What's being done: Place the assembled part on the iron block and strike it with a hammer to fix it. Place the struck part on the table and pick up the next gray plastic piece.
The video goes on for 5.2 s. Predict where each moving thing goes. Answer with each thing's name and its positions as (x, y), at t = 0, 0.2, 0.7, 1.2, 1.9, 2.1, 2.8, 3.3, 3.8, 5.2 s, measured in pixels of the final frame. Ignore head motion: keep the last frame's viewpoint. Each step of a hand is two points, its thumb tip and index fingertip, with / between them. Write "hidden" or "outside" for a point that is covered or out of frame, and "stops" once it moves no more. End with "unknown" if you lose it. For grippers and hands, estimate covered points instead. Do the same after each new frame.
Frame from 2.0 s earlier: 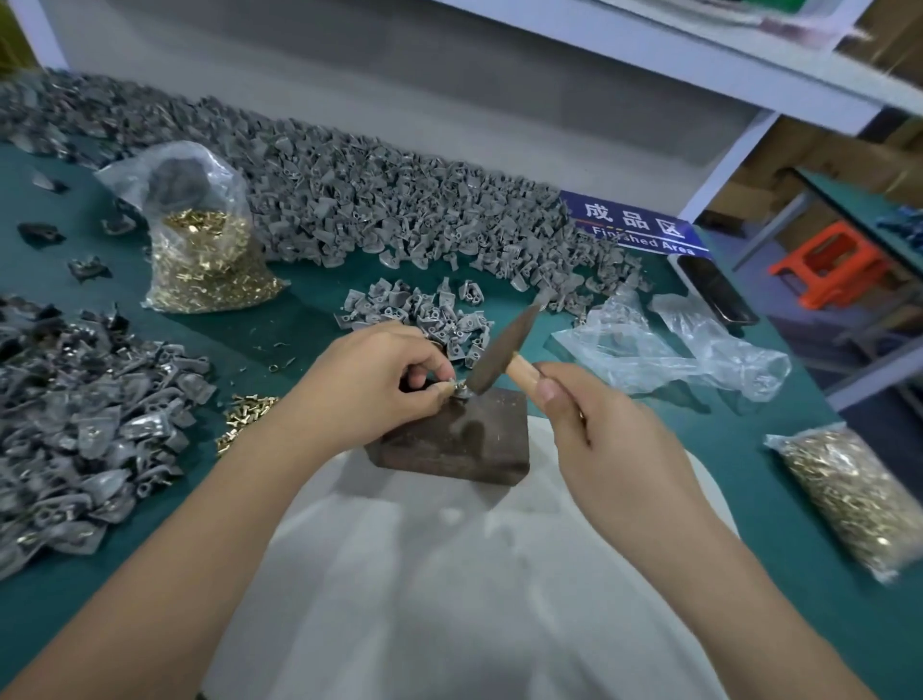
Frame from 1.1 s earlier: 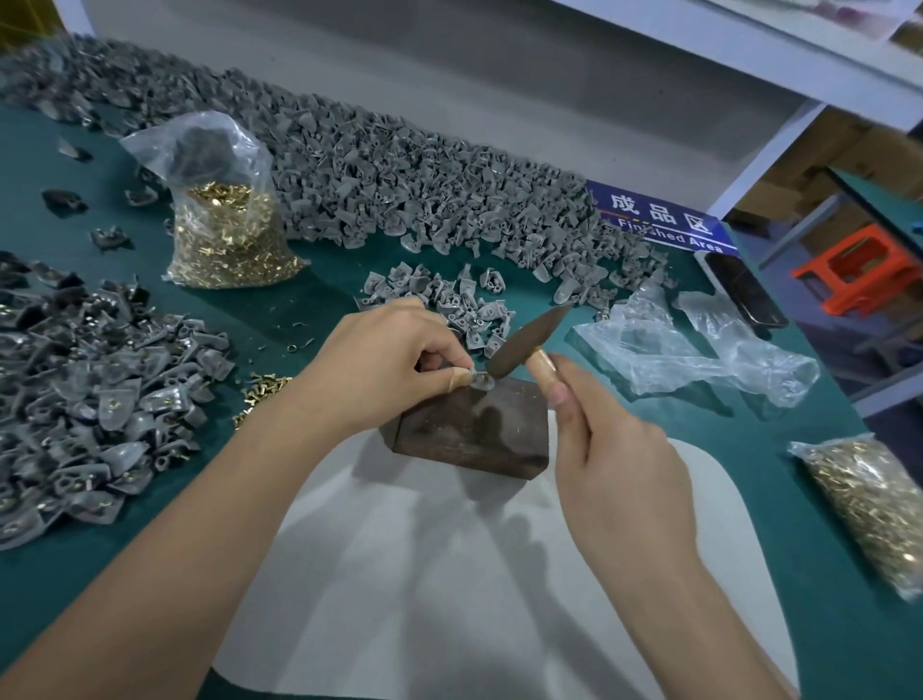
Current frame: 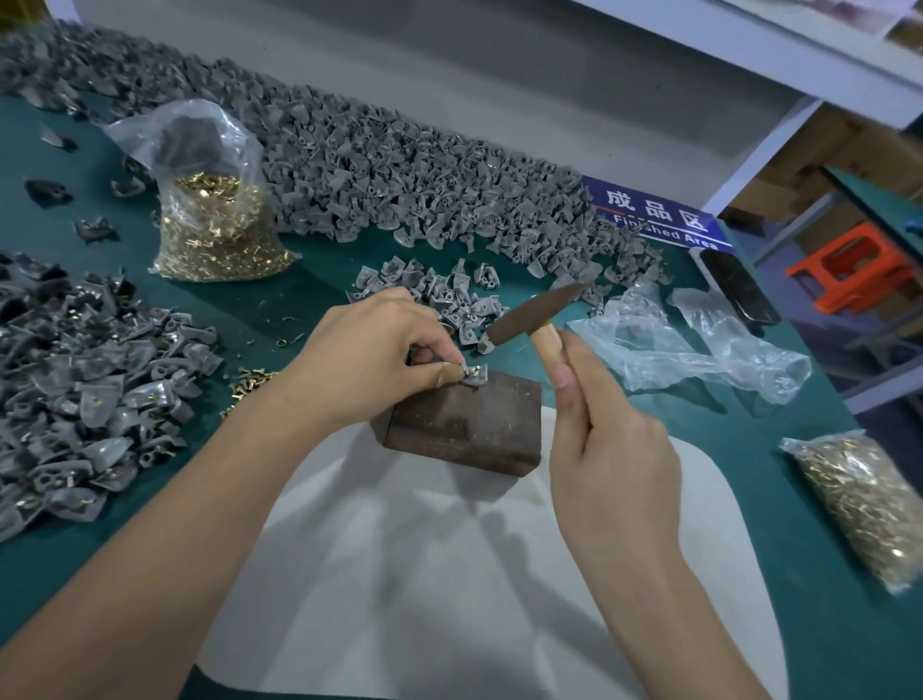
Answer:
wooden-handled hammer: (545, 339) (543, 346) (555, 345) (559, 388) (569, 486) stops
small golden rivet: hidden hidden hidden hidden hidden hidden hidden hidden (395, 324) (491, 328)
left hand: (463, 369)/(463, 367) (463, 369)/(463, 367) (466, 368)/(464, 366) (464, 368)/(463, 365) (148, 356)/(143, 350) (119, 361)/(113, 359) (179, 358)/(179, 351) (276, 358)/(277, 353) (356, 335)/(356, 334) (442, 321)/(442, 313)
right hand: (561, 373)/(542, 336) (572, 370)/(549, 336) (580, 358)/(556, 346) (557, 398)/(550, 402) (293, 374)/(277, 365) (271, 372)/(251, 374) (240, 454)/(251, 445) (294, 474)/(290, 439) (402, 339)/(396, 306) (496, 334)/(502, 304)

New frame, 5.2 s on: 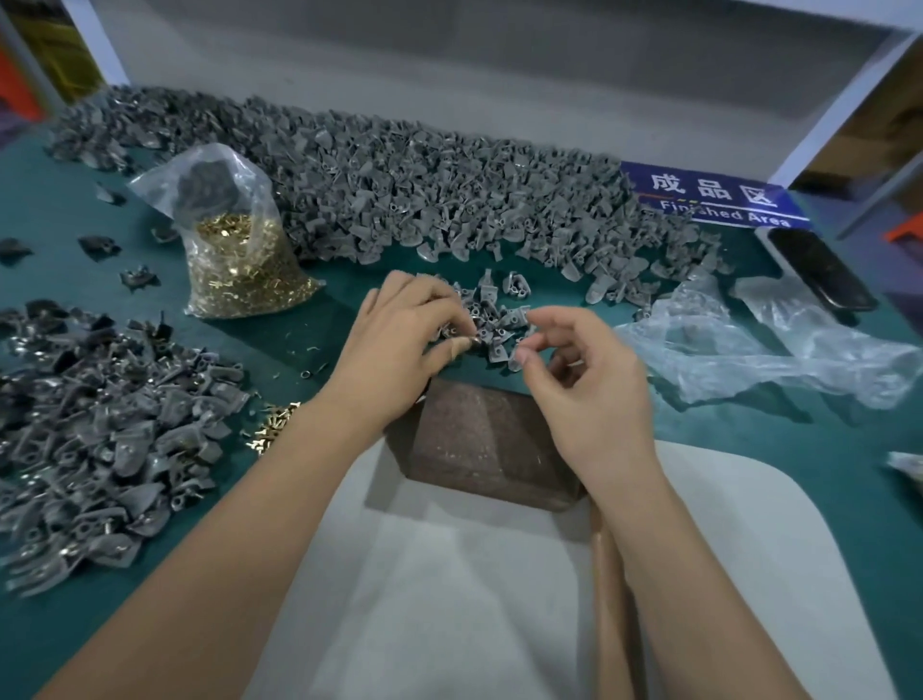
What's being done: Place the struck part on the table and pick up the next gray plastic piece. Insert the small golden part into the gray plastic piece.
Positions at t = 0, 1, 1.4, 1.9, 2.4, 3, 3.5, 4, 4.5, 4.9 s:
gray plastic piece: (469, 338) (523, 332) (512, 335) (522, 325) (523, 333) (518, 333) (504, 345) (520, 333) stops
small golden rivet: (516, 346) (529, 330) (531, 328) (538, 323) (546, 330) (537, 338) (514, 345) (529, 335) stops
left hand: (467, 340)/(467, 331) (507, 332)/(520, 322) (508, 353)/(522, 328) (509, 330)/(521, 330) (501, 341)/(515, 327) (509, 344)/(517, 319) (494, 350)/(505, 337) (508, 344)/(529, 315) (507, 333)/(517, 316) (508, 336)/(521, 320)
right hand: (523, 353)/(527, 320) (541, 334)/(533, 316) (543, 337)/(532, 316) (548, 333)/(540, 309) (556, 336)/(548, 326) (546, 341)/(536, 333) (525, 349)/(512, 329) (538, 337)/(531, 329) (536, 333)/(533, 321) (539, 339)/(532, 329)

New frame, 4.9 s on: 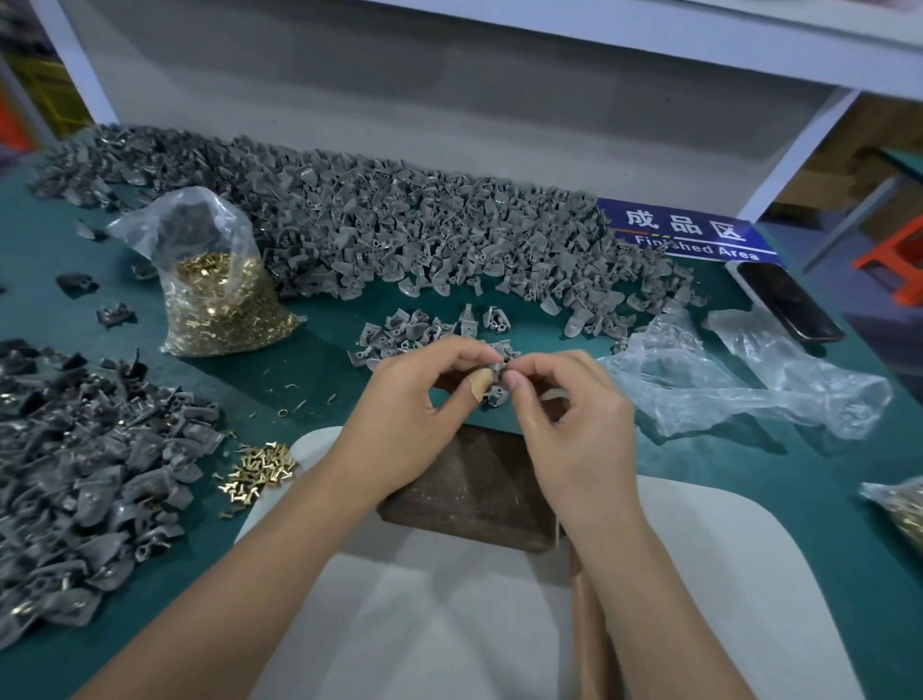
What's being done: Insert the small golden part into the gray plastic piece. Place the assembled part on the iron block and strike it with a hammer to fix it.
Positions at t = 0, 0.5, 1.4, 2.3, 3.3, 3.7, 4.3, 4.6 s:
wooden-handled hammer: (584, 585) (584, 585) (584, 585) (584, 585) (589, 422) (602, 393) (546, 481) (535, 484)
gray plastic piece: (498, 371) (496, 383) (499, 382) (477, 395) (483, 444) stops
small golden rivet: (503, 371) (500, 380) (505, 381) (477, 394) (485, 443) stops
left hand: (486, 374)/(498, 358) (486, 383)/(494, 370) (491, 387)/(502, 373) (466, 399)/(472, 389) (464, 441)/(470, 438) (464, 442)/(472, 443) (462, 438)/(469, 436) (464, 439)/(471, 435)
right hand: (516, 377)/(509, 367) (514, 384)/(507, 380) (514, 384)/(509, 383) (593, 396)/(587, 411) (600, 411)/(605, 433) (609, 397)/(606, 408) (553, 425)/(556, 463) (544, 440)/(542, 461)

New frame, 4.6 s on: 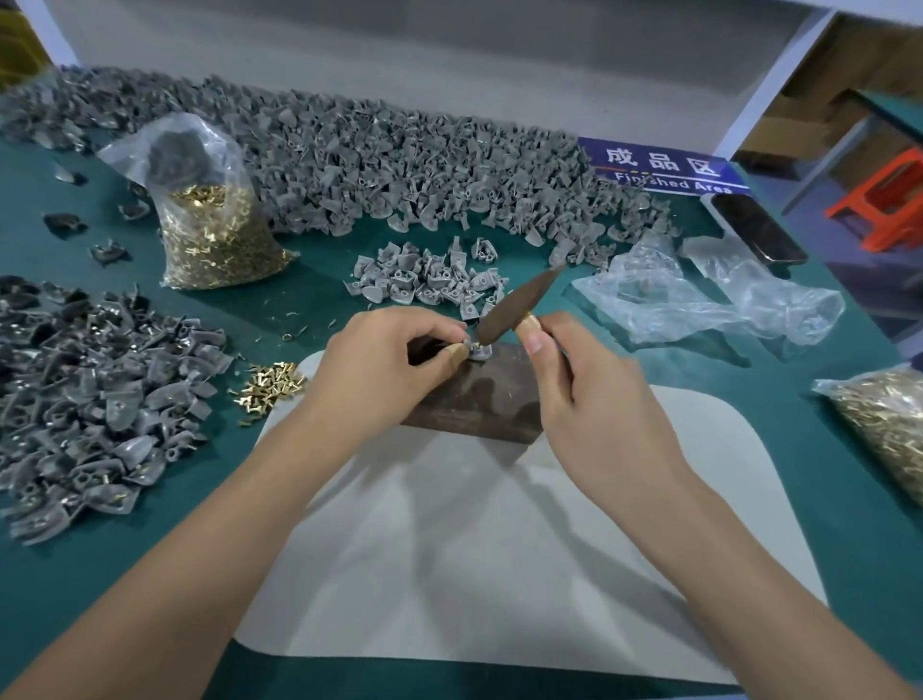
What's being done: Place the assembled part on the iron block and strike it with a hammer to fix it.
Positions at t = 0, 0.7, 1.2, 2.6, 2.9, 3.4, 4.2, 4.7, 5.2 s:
wooden-handled hammer: (528, 322) (516, 318) (501, 319) (532, 286) (512, 320) (513, 320) (514, 305) (509, 321) (536, 300)
right hand: (533, 327)/(531, 354) (528, 324)/(524, 343) (522, 328)/(518, 333) (543, 303)/(537, 321) (526, 331)/(520, 342) (526, 326)/(521, 342) (532, 312)/(527, 326) (526, 327)/(522, 346) (554, 305)/(539, 320)

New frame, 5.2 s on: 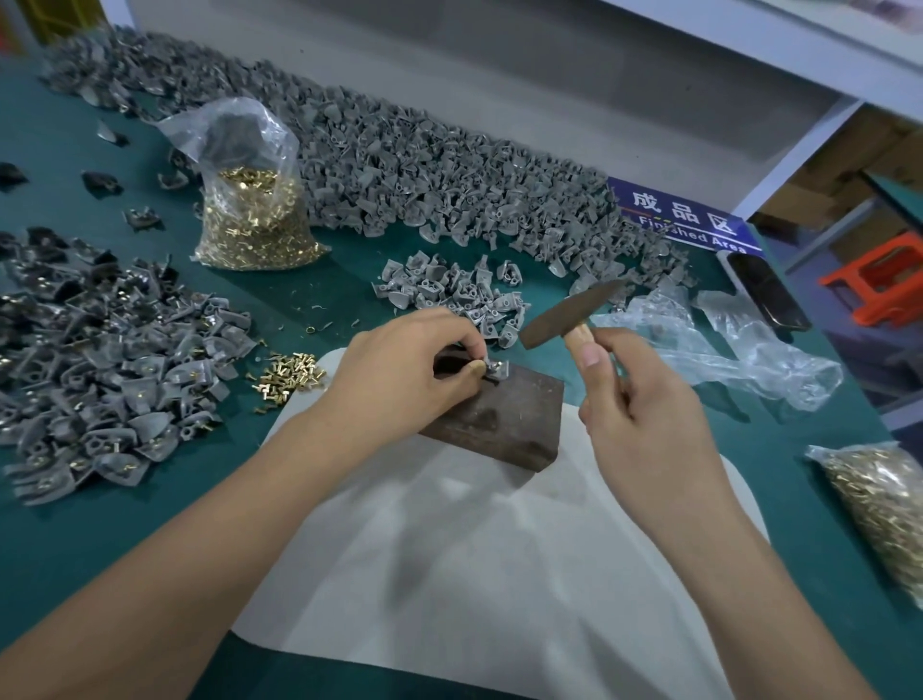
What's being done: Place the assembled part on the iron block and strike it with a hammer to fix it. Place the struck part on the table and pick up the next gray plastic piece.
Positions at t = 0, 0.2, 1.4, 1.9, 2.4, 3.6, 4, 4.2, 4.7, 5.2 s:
wooden-handled hammer: (578, 336) (562, 340) (554, 344) (551, 346) (558, 340) (567, 475) (575, 463) stops
gray plastic piece: (496, 369) (496, 370) (498, 369) (498, 370) (499, 369) (414, 304) hidden hidden hidden hidden
small golden rivet: (498, 368) (497, 369) (498, 367) (498, 369) (499, 367) (414, 303) hidden hidden hidden hidden
left hand: (480, 362)/(479, 354) (479, 363)/(479, 355) (481, 365)/(479, 358) (478, 365)/(479, 359) (479, 363)/(482, 359) (395, 311)/(390, 307) (136, 326)/(126, 320) (140, 322)/(136, 315) (156, 329)/(162, 329) (320, 286)/(323, 289)
right hand: (588, 342)/(569, 353) (570, 353)/(553, 364) (568, 353)/(548, 366) (563, 356)/(546, 366) (571, 350)/(550, 354) (572, 343)/(563, 347) (311, 376)/(303, 378) (291, 390)/(285, 387) (249, 392)/(256, 397) (477, 307)/(463, 295)

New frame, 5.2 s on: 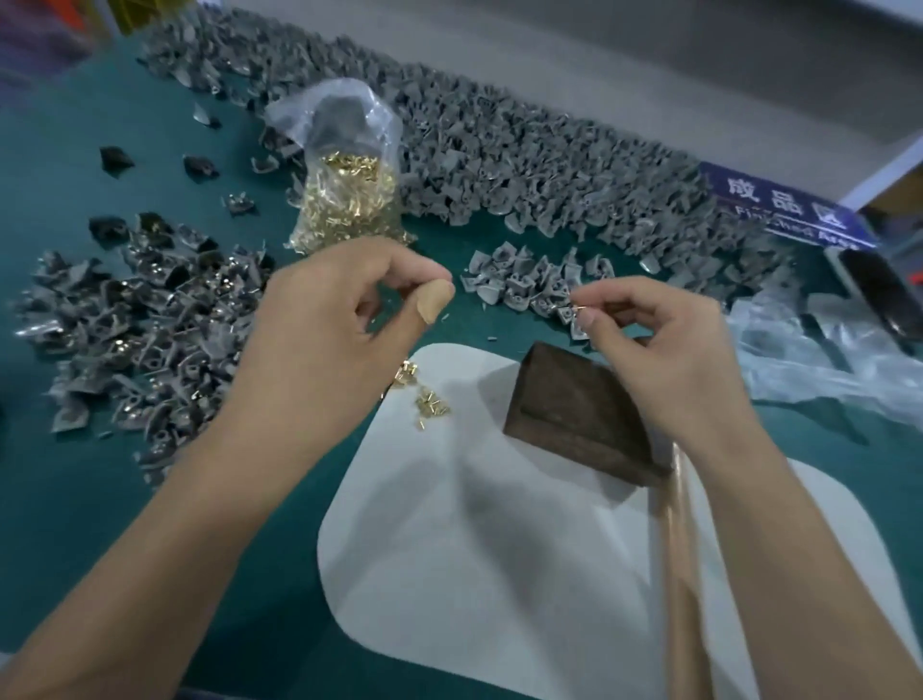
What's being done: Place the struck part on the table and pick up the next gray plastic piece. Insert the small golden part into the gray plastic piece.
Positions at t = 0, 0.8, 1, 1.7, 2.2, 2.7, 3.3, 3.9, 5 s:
small golden rivet: (575, 306) (649, 308) (660, 304) (662, 307) (676, 302) (663, 308) (634, 311) (709, 310) (613, 307)
small heap of gray plastic pieces: (534, 283) (567, 296) (582, 295) (590, 327) (587, 311) (586, 328) (577, 341) (590, 338) (595, 330)
left hand: (441, 288)/(445, 291) (579, 268)/(547, 229) (602, 288)/(585, 231) (608, 326)/(619, 315) (603, 238)/(587, 221) (601, 278)/(618, 292) (620, 319)/(632, 303) (624, 364)/(646, 335) (599, 292)/(598, 272)
right hand: (585, 310)/(572, 297) (660, 306)/(655, 316) (670, 303)/(664, 309) (671, 305)/(668, 310) (682, 302)/(677, 309) (666, 307)/(669, 313) (645, 303)/(638, 313) (719, 308)/(709, 313) (626, 309)/(620, 312)

